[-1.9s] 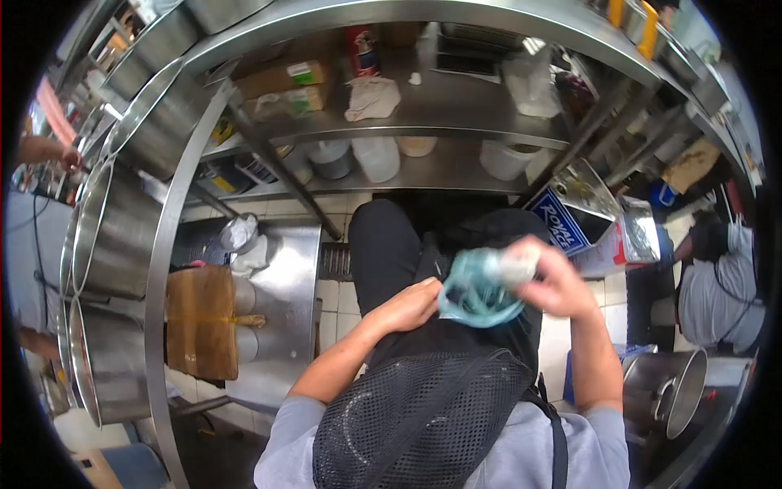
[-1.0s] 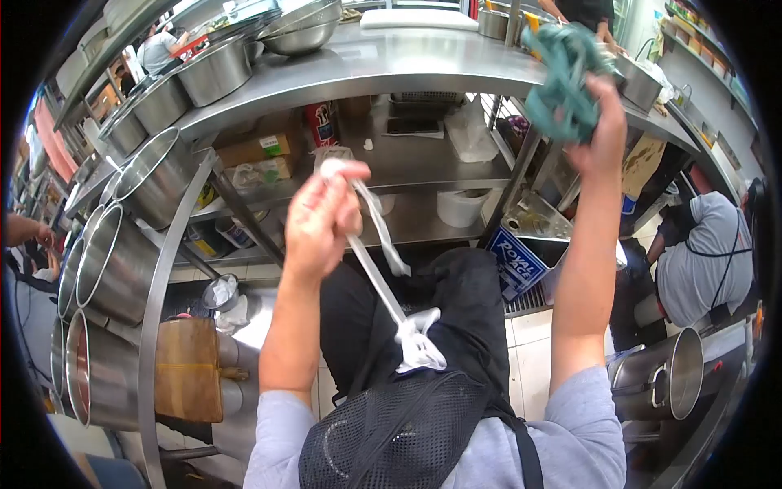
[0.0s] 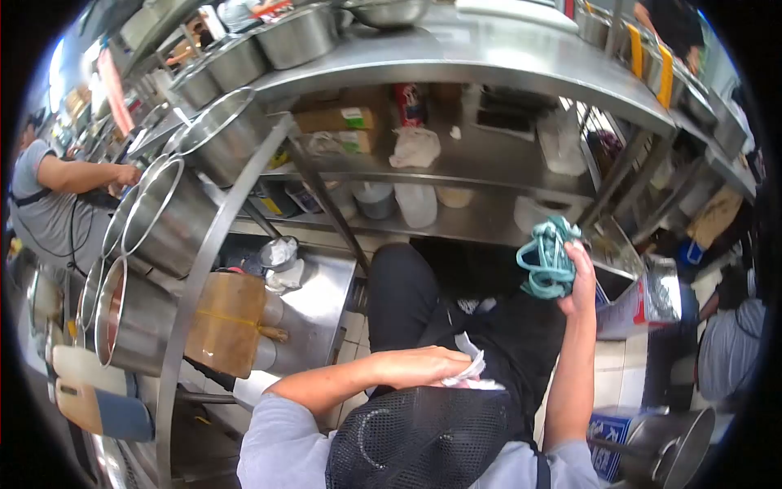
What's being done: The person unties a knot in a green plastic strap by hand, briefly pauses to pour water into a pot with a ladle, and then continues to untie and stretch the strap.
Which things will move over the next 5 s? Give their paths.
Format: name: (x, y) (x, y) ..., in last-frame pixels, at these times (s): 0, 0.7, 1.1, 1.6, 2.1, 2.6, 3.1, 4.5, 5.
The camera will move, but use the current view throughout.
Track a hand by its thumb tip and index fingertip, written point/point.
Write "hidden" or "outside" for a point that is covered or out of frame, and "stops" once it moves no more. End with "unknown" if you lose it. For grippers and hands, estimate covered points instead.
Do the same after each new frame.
knotted green plastic strap: (549, 258) (553, 241) (534, 227) (478, 162) (449, 152) (454, 135) (444, 122) (465, 110) (433, 104)
white plastic strap: (470, 367) (490, 348) (465, 334) stops
left hand: (461, 386)/(473, 375) (496, 384)/(480, 382) (421, 347)/(443, 324) (443, 148)/(443, 133) (415, 96)/(420, 88) (455, 99)/(451, 63) (427, 87)/(423, 72) (439, 77)/(432, 69) (412, 35)/(408, 41)
right hand: (569, 244)/(562, 230) (577, 233)/(569, 216) (551, 224)/(548, 199) (527, 159)/(522, 146) (484, 150)/(491, 157) (482, 82)/(477, 77) (538, 38)/(524, 21) (490, 57)/(488, 57) (510, 80)/(506, 65)

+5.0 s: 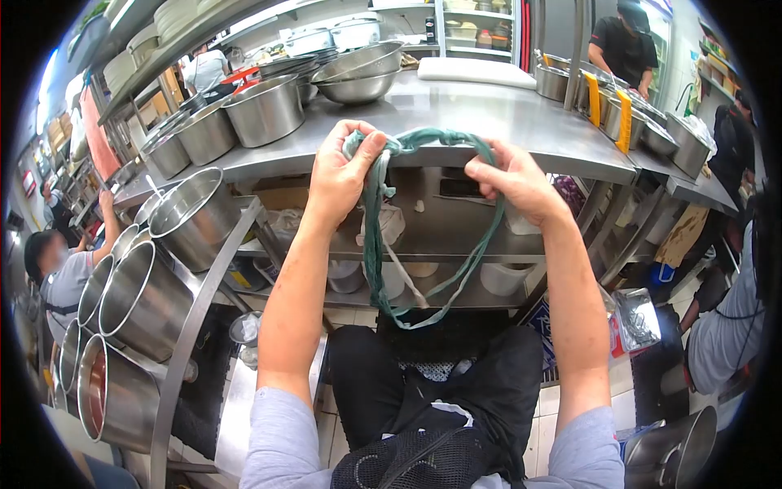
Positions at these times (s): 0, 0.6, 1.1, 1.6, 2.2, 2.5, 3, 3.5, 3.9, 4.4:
knotted green plastic strap: (397, 196) (466, 179) (449, 180) (451, 187) (423, 195) (420, 189) (407, 197) (419, 191) (461, 190) (450, 219)
left hand: (376, 127)/(372, 131) (422, 121)/(415, 110) (387, 92)/(396, 99) (446, 120)/(432, 107) (411, 137)/(410, 119) (376, 108)/(381, 98) (389, 82)/(385, 78) (403, 140)/(395, 108) (420, 226)/(419, 201) (389, 243)/(383, 185)
right hand: (472, 164)/(468, 146) (467, 102)/(464, 112) (442, 103)/(436, 106) (443, 126)/(441, 115) (421, 103)/(424, 119) (431, 133)/(436, 141) (397, 149)/(406, 116) (492, 85)/(488, 83) (540, 79)/(523, 79) (479, 127)/(468, 125)

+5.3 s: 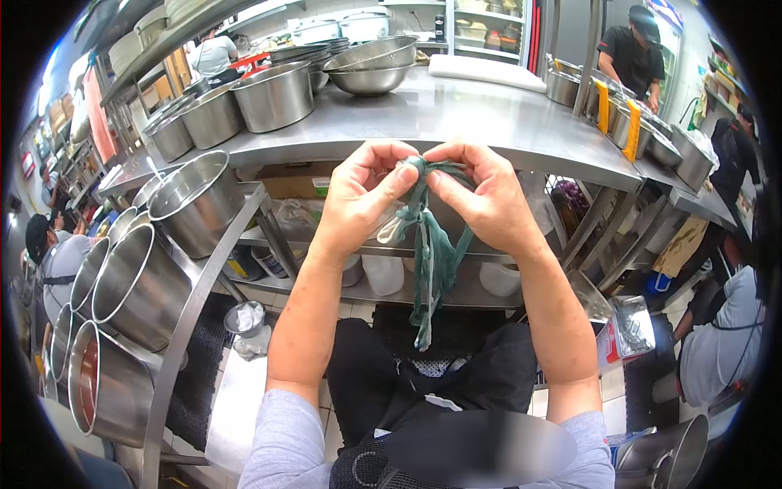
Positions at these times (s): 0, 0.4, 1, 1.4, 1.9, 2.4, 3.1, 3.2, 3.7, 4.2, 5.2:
knotted green plastic strap: (429, 232) (441, 234) (427, 228) (432, 231) (440, 233) (433, 232) (438, 244) (440, 246) (442, 227) (450, 236) (450, 233)
left hand: (406, 162)/(411, 150) (428, 200)/(421, 178) (417, 195)/(416, 187) (424, 195)/(418, 175) (425, 198)/(427, 176) (417, 191)/(415, 176) (411, 165)/(404, 142) (419, 163)/(411, 139) (431, 163)/(428, 145) (432, 164)/(431, 152) (441, 168)/(436, 139)
right hand: (434, 175)/(429, 156) (447, 182)/(436, 162) (432, 191)/(433, 170) (440, 194)/(442, 168) (439, 189)/(440, 186) (438, 186)/(434, 184) (452, 168)/(454, 154) (442, 168)/(447, 158) (449, 159)/(448, 150) (453, 169)/(453, 161) (449, 160)/(449, 161)

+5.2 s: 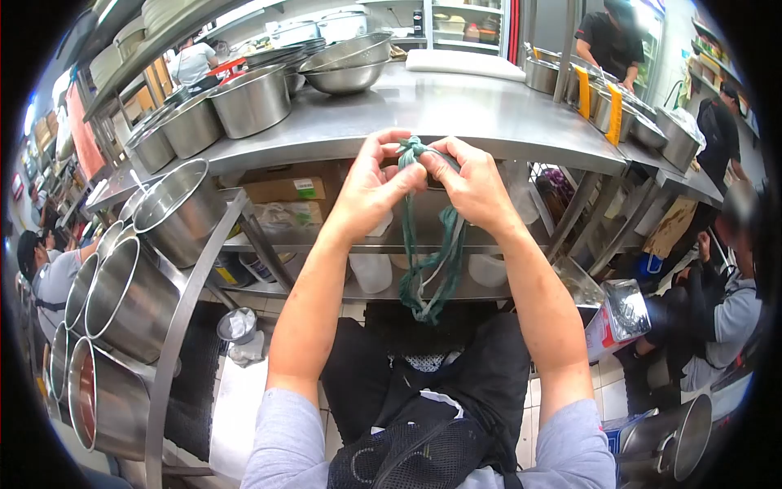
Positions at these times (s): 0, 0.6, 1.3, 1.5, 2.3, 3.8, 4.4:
knotted green plastic strap: (430, 226) (408, 218) (433, 217) (445, 220) (425, 229) (421, 248) (426, 251)
left hand: (416, 162)/(411, 133) (352, 141)/(358, 128) (433, 180)/(420, 154) (425, 171)/(420, 154) (421, 183)/(410, 176) (405, 195)/(402, 187) (407, 196)/(400, 192)
right hand: (424, 153)/(425, 155) (467, 170)/(459, 163) (445, 133)/(440, 132) (456, 131)/(449, 127) (437, 156)/(439, 134) (424, 184)/(427, 176) (438, 171)/(439, 163)

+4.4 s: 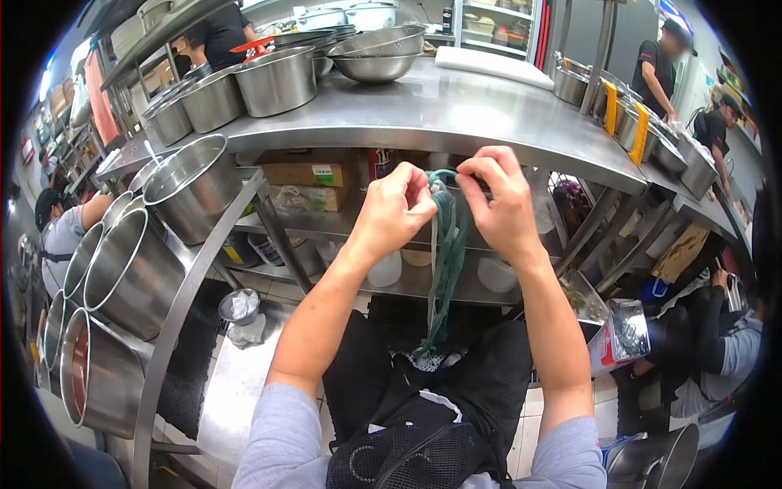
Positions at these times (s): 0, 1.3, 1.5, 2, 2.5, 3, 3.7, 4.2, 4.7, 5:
knotted green plastic strap: (446, 251) (443, 249) (439, 249) (437, 243) (443, 260) (441, 242) (439, 227) (428, 198) (436, 197) (436, 199)
left hand: (432, 192)/(425, 188) (454, 198)/(444, 173) (451, 194)/(442, 170) (449, 193)/(455, 174) (448, 221)/(448, 210) (442, 208)/(433, 188) (434, 176)/(451, 170) (425, 161)/(425, 157) (435, 184)/(428, 161) (434, 180)/(425, 158)
right hand: (467, 171)/(469, 163) (459, 182)/(456, 172) (464, 193)/(458, 173) (467, 204)/(468, 193) (469, 224)/(467, 218) (469, 227)/(471, 219) (462, 216)/(473, 196) (445, 181)/(445, 185) (457, 179)/(452, 186) (439, 204)/(436, 218)

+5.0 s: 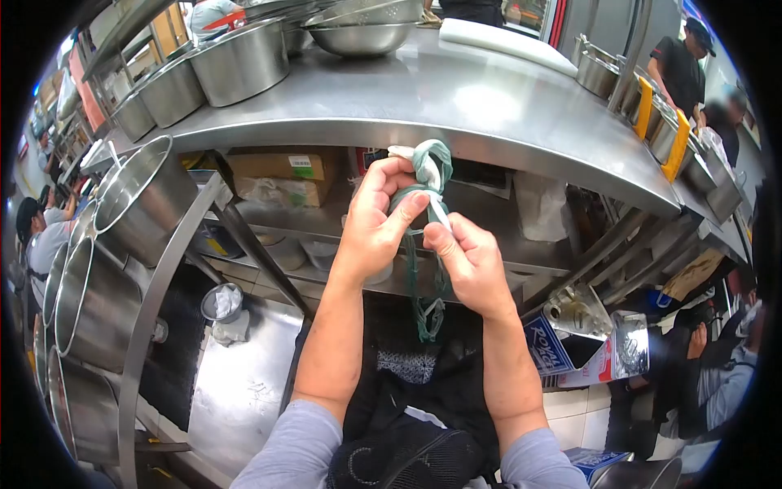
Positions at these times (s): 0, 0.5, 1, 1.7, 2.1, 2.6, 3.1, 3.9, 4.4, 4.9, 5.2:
knotted green plastic strap: (428, 220) (390, 227) (376, 252) (393, 264) (409, 252) (466, 279) (498, 270) (485, 295) (438, 296) (428, 291) (421, 264)
left hand: (427, 194)/(416, 161) (376, 169)/(367, 160) (347, 158)/(347, 151) (340, 155)/(352, 149) (354, 152)/(369, 145) (485, 170)/(480, 144) (466, 112)/(458, 110) (425, 225)/(423, 162) (438, 186)/(441, 175) (443, 191)/(435, 183) (403, 145)/(409, 137)
right hand: (432, 227)/(428, 243) (398, 297)/(428, 310) (416, 369)/(441, 366) (436, 394)/(452, 388) (528, 308)/(530, 306) (508, 162)/(506, 146) (597, 159)/(598, 141) (572, 149)/(552, 118) (533, 181)/(511, 151) (461, 200)/(469, 182) (497, 193)/(499, 189)

